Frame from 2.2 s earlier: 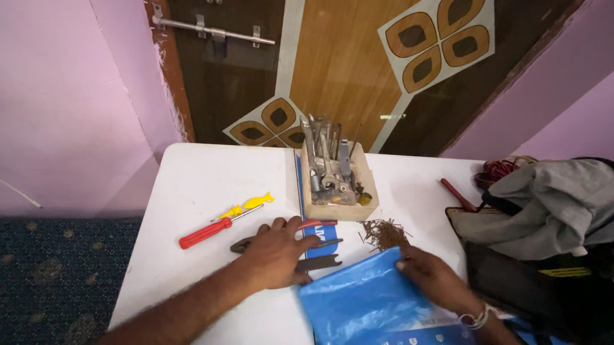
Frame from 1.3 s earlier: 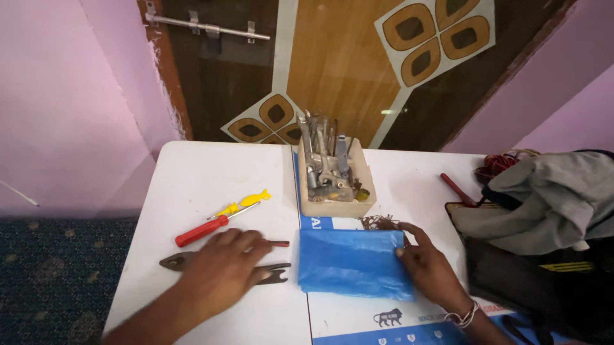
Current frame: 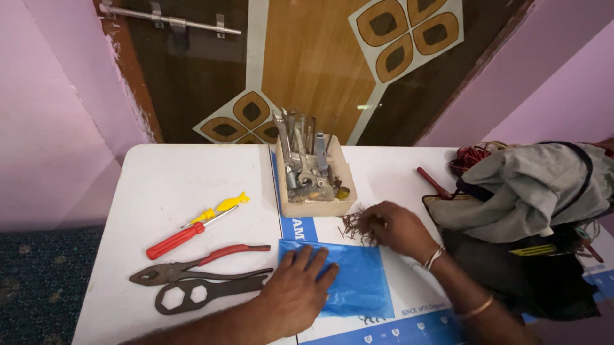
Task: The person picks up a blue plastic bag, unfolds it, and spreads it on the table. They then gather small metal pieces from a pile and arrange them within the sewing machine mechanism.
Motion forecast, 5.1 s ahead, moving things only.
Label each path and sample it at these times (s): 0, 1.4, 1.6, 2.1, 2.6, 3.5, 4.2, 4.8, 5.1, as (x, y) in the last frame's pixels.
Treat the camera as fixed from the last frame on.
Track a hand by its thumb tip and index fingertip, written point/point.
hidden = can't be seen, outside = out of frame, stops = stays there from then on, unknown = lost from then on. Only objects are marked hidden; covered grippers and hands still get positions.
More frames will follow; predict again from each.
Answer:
cream plastic box of metal tools: (313, 176) (313, 176) (313, 176) (313, 176) (313, 176) (306, 177) (300, 178) stops
left hand: (323, 299)/(333, 267) (322, 303)/(331, 271) (322, 303)/(330, 271) (323, 305)/(330, 271) (321, 269)/(328, 243) (281, 215)/(286, 193) unknown
right hand: (371, 227)/(366, 219) (363, 219)/(362, 210) (364, 221)/(363, 214) (364, 223)/(361, 215) (353, 214)/(350, 192) (354, 224)/(348, 216) (361, 213)/(352, 201) (350, 230)/(344, 215) (357, 215)/(358, 211)

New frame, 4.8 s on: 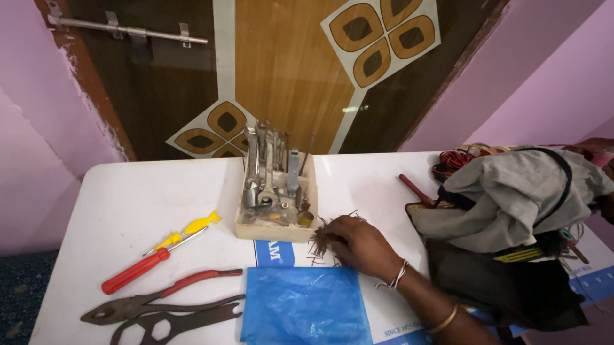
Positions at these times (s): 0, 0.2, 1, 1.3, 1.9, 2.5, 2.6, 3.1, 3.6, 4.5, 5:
pile of rusty nails: (326, 242) (333, 241) (334, 237) (327, 238) (335, 239) (340, 241) (332, 239) stops
small metal nail: hidden hidden hidden hidden hidden hidden hidden hidden hidden (354, 229) (322, 240)
right hand: (330, 247)/(323, 231) (336, 231)/(337, 226) (353, 218)/(351, 202) (326, 230)/(319, 207) (341, 233)/(339, 214) (343, 222)/(340, 217) (350, 223)/(348, 218) (360, 245)/(360, 240) (364, 233)/(362, 232) (353, 233)/(352, 228) (324, 247)/(319, 237)

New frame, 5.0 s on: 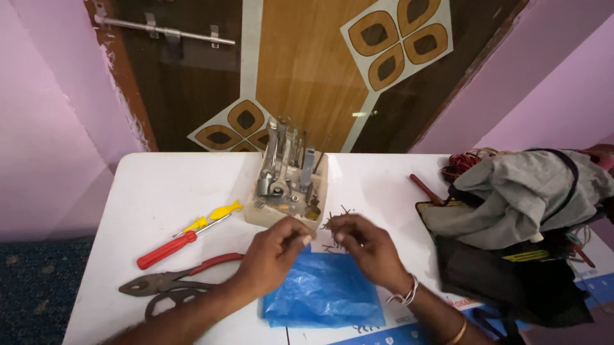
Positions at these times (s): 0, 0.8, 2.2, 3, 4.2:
small metal nail: (335, 235) (312, 238) (301, 230) (289, 226) (304, 237)
left hand: (307, 240)/(307, 237) (307, 242)/(308, 231) (296, 238)/(302, 224) (289, 231)/(290, 224) (299, 242)/(299, 217)
right hand: (336, 241)/(331, 232) (316, 246)/(316, 241) (372, 225)/(369, 225) (341, 210)/(342, 209) (308, 238)/(304, 236)

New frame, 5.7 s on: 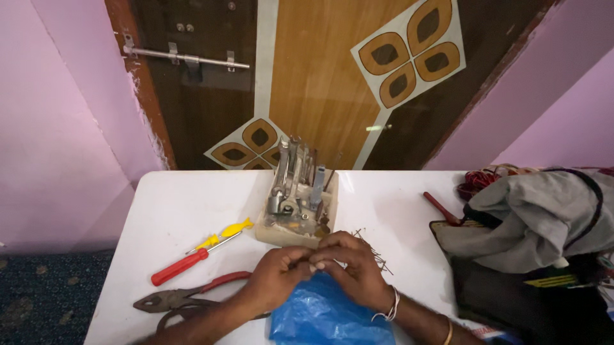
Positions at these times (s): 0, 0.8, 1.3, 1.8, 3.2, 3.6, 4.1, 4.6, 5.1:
small metal nail: (313, 263) hidden hidden (310, 253) (288, 226) (288, 225) (289, 226) stops
left hand: (313, 267)/(319, 263) (289, 245)/(295, 223) (292, 243)/(293, 230) (312, 263)/(313, 250) (289, 235)/(291, 229) (287, 234)/(290, 231) (287, 234)/(291, 231) (288, 233)/(288, 227) (290, 238)/(289, 235)
right hand: (321, 266)/(315, 260) (363, 215)/(360, 205) (358, 214)/(354, 211) (317, 255)/(315, 249) (295, 228)/(287, 220) (296, 224)/(290, 219) (295, 229)/(288, 220) (298, 228)/(290, 219) (295, 232)/(289, 220)

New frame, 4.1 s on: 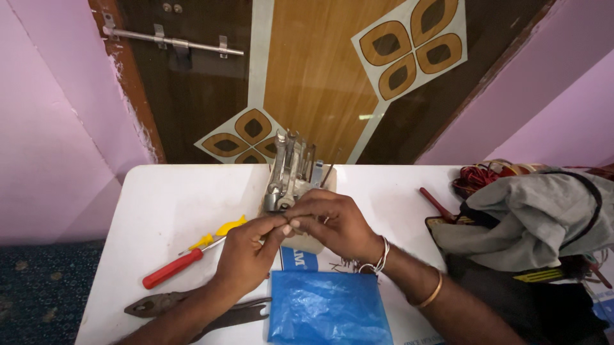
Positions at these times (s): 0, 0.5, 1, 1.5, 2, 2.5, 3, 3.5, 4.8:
left hand: (287, 229)/(290, 225) (288, 228)/(287, 222) (290, 233)/(288, 230) (287, 233)/(292, 230) (285, 225)/(288, 219) (287, 229)/(289, 224) (290, 231)/(293, 226) (295, 240)/(298, 226) (285, 225)/(287, 216)
right hand: (296, 225)/(289, 215) (300, 223)/(290, 214) (296, 228)/(290, 216) (297, 230)/(285, 218) (299, 217)/(293, 211) (298, 224)/(289, 215) (302, 226)/(295, 220) (305, 227)/(298, 219) (323, 188)/(323, 186)

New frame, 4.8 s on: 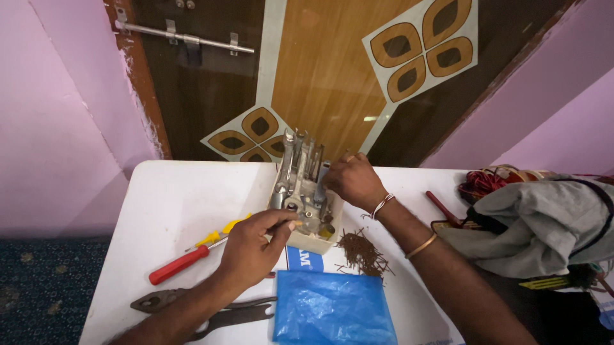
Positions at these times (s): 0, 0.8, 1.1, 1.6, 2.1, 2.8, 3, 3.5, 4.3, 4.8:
left hand: (292, 225)/(294, 216) (291, 227)/(293, 217) (291, 227)/(294, 218) (292, 228)/(294, 219) (292, 227)/(294, 219) (289, 228)/(292, 219) (290, 228)/(293, 219) (290, 227)/(292, 220) (299, 234)/(302, 223) (315, 255)/(321, 244)
right hand: (328, 189)/(328, 186) (328, 191)/(326, 189) (329, 190)/(327, 188) (328, 188)/(328, 187) (327, 188)/(327, 187) (328, 188)/(327, 186) (328, 188)/(327, 186) (340, 181)/(339, 177) (367, 245)/(362, 239) (365, 236)/(361, 228)

